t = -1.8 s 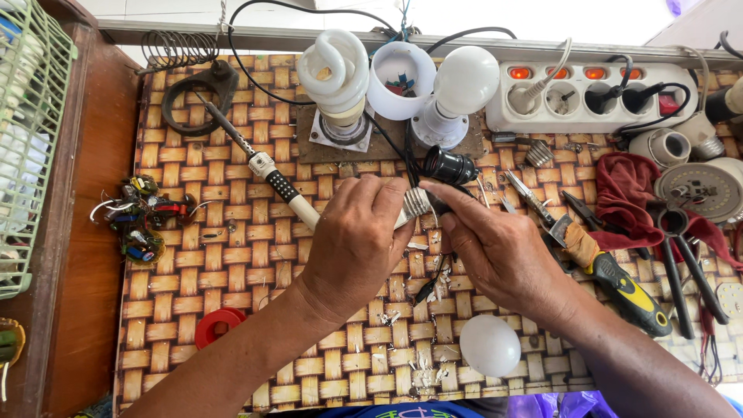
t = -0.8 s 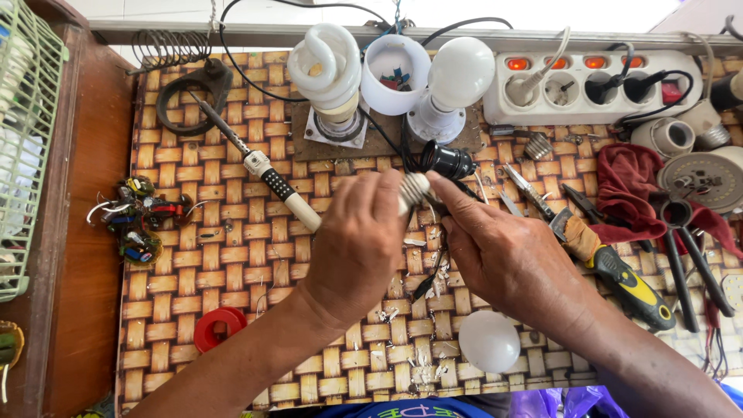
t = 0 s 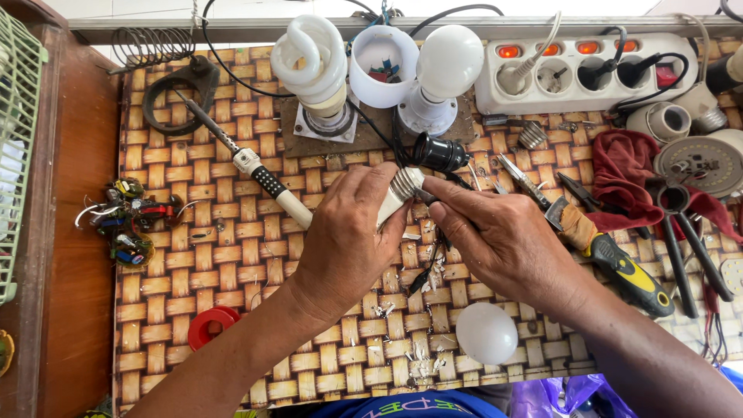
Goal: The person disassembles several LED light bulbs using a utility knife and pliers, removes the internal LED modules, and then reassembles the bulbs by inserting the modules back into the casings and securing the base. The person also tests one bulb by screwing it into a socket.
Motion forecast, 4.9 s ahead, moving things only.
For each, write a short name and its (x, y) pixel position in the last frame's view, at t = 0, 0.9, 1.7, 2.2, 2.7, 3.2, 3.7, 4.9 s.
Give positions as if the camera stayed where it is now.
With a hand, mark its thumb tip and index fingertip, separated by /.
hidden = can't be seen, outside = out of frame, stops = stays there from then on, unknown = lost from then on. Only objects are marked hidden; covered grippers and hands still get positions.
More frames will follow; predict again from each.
metal screw base of the bulb: (406, 182) (405, 181) (405, 177) (400, 172) (410, 171) (415, 172) (422, 172) (417, 180)
dark-handled knife: (427, 197) (427, 190) (427, 187) (428, 186) (433, 185) (447, 177) (449, 178) (437, 197)
left hand: (407, 201)/(397, 171) (415, 211)/(400, 190) (413, 205)/(391, 168) (407, 203)/(385, 172) (410, 199)/(398, 165) (410, 194)/(393, 174) (423, 204)/(414, 172) (424, 212)/(408, 188)
right hand: (437, 214)/(423, 177) (450, 198)/(425, 172) (441, 198)/(430, 179) (447, 206)/(440, 186) (448, 205)/(431, 177) (466, 194)/(441, 167) (456, 189)/(434, 179) (447, 209)/(421, 164)

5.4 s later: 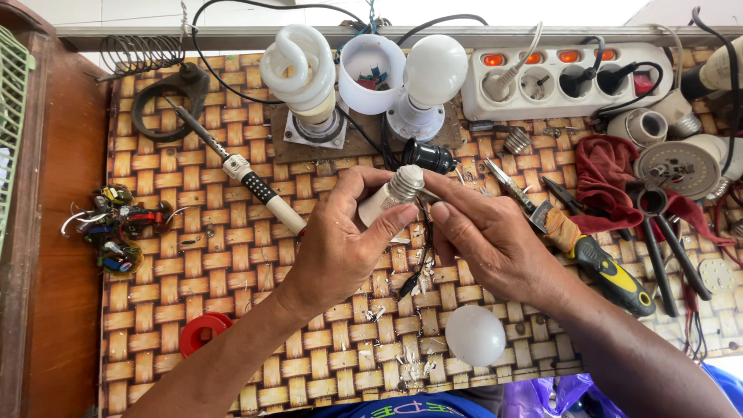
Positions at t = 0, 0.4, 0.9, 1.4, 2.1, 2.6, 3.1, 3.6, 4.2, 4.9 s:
white plastic LED bulb casing: (380, 206) (382, 211) (382, 212) (398, 221) (380, 211) (391, 218) (372, 210) (394, 219) (388, 208) (392, 217)
left hand: (410, 211)/(395, 186) (415, 218)/(396, 190) (414, 219)/(402, 196) (398, 202)/(418, 189) (406, 215)/(392, 182) (411, 220)/(400, 187) (395, 209)/(377, 185) (408, 221)/(400, 195) (400, 207)/(395, 184) (402, 214)/(400, 201)
right hand: (441, 211)/(412, 170) (439, 215)/(412, 174) (435, 211)/(407, 166) (444, 203)/(414, 173) (431, 218)/(406, 180) (429, 217)/(397, 194) (426, 222)/(401, 195) (423, 214)/(427, 247) (429, 214)/(412, 202) (422, 208)/(410, 238)

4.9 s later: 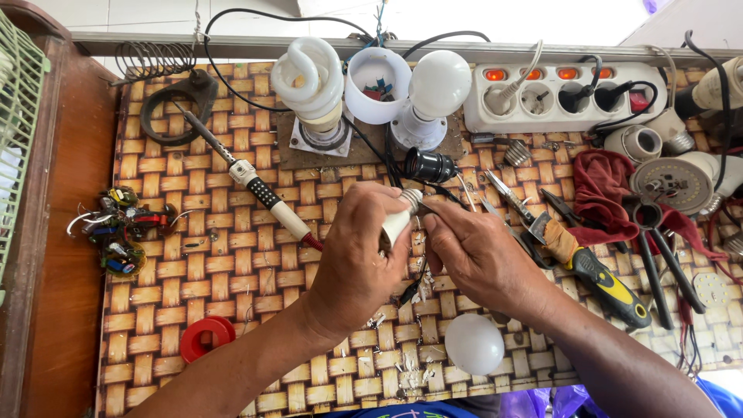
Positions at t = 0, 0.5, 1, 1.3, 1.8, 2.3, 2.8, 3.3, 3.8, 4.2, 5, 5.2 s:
white plastic LED bulb casing: (396, 223) (404, 223) (384, 208) (396, 208) (441, 221) (529, 217) (547, 215) (572, 233) (544, 273) (540, 296) (507, 266) (497, 248)
metal screw base of the bulb: (411, 200) (415, 197) (404, 190) (420, 193) (476, 203) (566, 204) (582, 205) (608, 220) (575, 262) (560, 259) (534, 253) (534, 254)
dark-handled knife: (424, 211) (439, 200) (456, 187) (480, 201) (682, 368) stops
black ring-jaw crimping pliers: (655, 243) (655, 243) (655, 243) (655, 243) (655, 243) (655, 243) (653, 226) (704, 245) (622, 291) (591, 299) (558, 274) (543, 264)
left hand: (405, 220)/(404, 207) (419, 221)/(416, 211) (395, 208)/(389, 178) (417, 212)/(402, 179) (472, 232)/(466, 196) (561, 238)/(553, 199) (581, 236)/(567, 201) (606, 254)/(595, 211) (577, 299)/(567, 255) (598, 322)/(579, 282) (534, 291)/(517, 250) (520, 268)/(498, 235)
right hand: (425, 214)/(413, 243) (436, 219)/(425, 193) (461, 193)/(447, 192) (463, 185)/(457, 160) (626, 181)/(613, 167) (674, 237)/(670, 225) (632, 251)/(652, 240) (681, 280)/(693, 258) (616, 318)/(603, 282) (601, 328)/(584, 292) (544, 291)/(569, 257) (531, 280)/(551, 259)

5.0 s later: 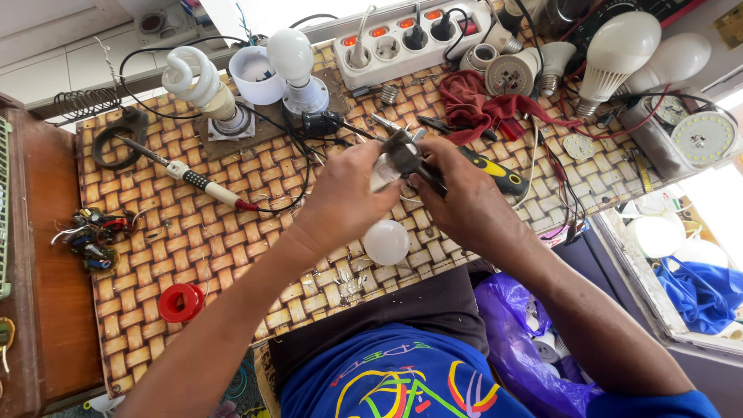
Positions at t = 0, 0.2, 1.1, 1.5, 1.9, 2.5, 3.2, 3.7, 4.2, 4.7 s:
white plastic LED bulb casing: (383, 173) (378, 165) (380, 189) (380, 193) (382, 190) (369, 177) (345, 188) (294, 184) (272, 173) (278, 172)
metal screw base of the bulb: (397, 156) (397, 156) (396, 161) (400, 167) (401, 169) (383, 163) (359, 178) (307, 172) (281, 161) (287, 162)
dark-handled knife: (360, 132) (360, 132) (360, 132) (360, 132) (360, 132) (360, 132) (372, 140) (231, 96) (135, 43) (203, 93)
black ring-jaw crimping pliers: (414, 164) (405, 162) (404, 168) (408, 176) (412, 174) (487, 95) (495, 125) stops
left hand: (406, 184)/(390, 160) (404, 176)/(373, 154) (407, 192)/(382, 175) (400, 199)/(396, 183) (411, 207)/(415, 182) (388, 191)/(394, 172) (376, 192)/(375, 173) (321, 183)/(316, 162) (297, 169)/(289, 162) (302, 175)/(297, 160)
right hand: (414, 182)/(421, 149) (405, 178)/(415, 158) (416, 180)/(409, 157) (421, 183)/(407, 154) (431, 172)/(407, 140) (500, 116)/(495, 87) (387, 164)/(394, 142) (355, 155)/(346, 140) (317, 150)/(301, 115) (320, 175)/(294, 149)

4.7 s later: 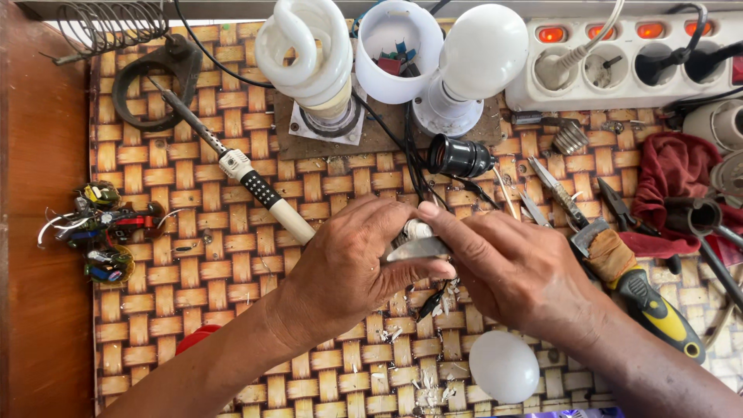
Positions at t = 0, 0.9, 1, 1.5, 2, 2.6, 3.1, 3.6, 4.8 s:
white plastic LED bulb casing: (397, 242) (385, 255) (385, 256) (398, 244) (395, 248) (394, 253) (394, 258) (394, 260) (413, 267)
metal screw base of the bulb: (416, 231) (415, 235) (413, 235) (411, 232) (411, 235) (410, 236) (413, 237) (415, 239) (420, 257)
dark-handled knife: (423, 248) (412, 257) (412, 256) (385, 267) (362, 293) (386, 272) (409, 263) (428, 257) (426, 277)
left hand: (445, 278)/(424, 221) (436, 263)/(430, 218) (434, 266)/(429, 217) (442, 264)/(423, 215) (443, 263)/(426, 220) (449, 271)/(423, 219) (453, 274)/(419, 229) (453, 275)/(423, 229) (458, 284)/(420, 249)
right hand: (453, 257)/(431, 211) (462, 253)/(432, 214) (463, 256)/(431, 214) (455, 257)/(431, 214) (456, 257)/(433, 213) (454, 260)/(431, 217) (449, 265)/(429, 220) (450, 268)/(430, 221) (447, 280)/(427, 231)

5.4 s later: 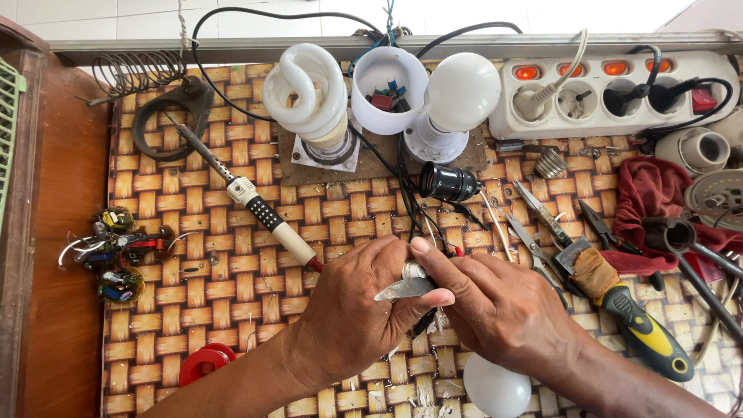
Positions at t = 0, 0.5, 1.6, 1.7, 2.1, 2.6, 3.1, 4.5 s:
white plastic LED bulb casing: (409, 278) (411, 273) (403, 284) (401, 287) (398, 292) (393, 281) (403, 292) (373, 238)
metal screw base of the bulb: (414, 271) (417, 268) (424, 282) (423, 280) (478, 259) (470, 235) stops
dark-handled knife: (409, 289) (409, 279) (470, 281) (465, 278) (525, 227) (467, 221) (480, 270) (508, 286)
left hand: (447, 299)/(413, 264) (447, 295)/(411, 265) (449, 305)/(418, 258) (443, 301)/(416, 260) (434, 287)/(413, 266) (420, 286)/(410, 257) (440, 305)/(419, 258) (376, 216)/(383, 215)
right hand: (438, 293)/(424, 244) (438, 290)/(424, 242) (418, 322)/(428, 257) (418, 310)/(427, 260) (463, 283)/(470, 235) (463, 246)/(466, 214) (433, 287)/(433, 278) (478, 337)/(453, 296)

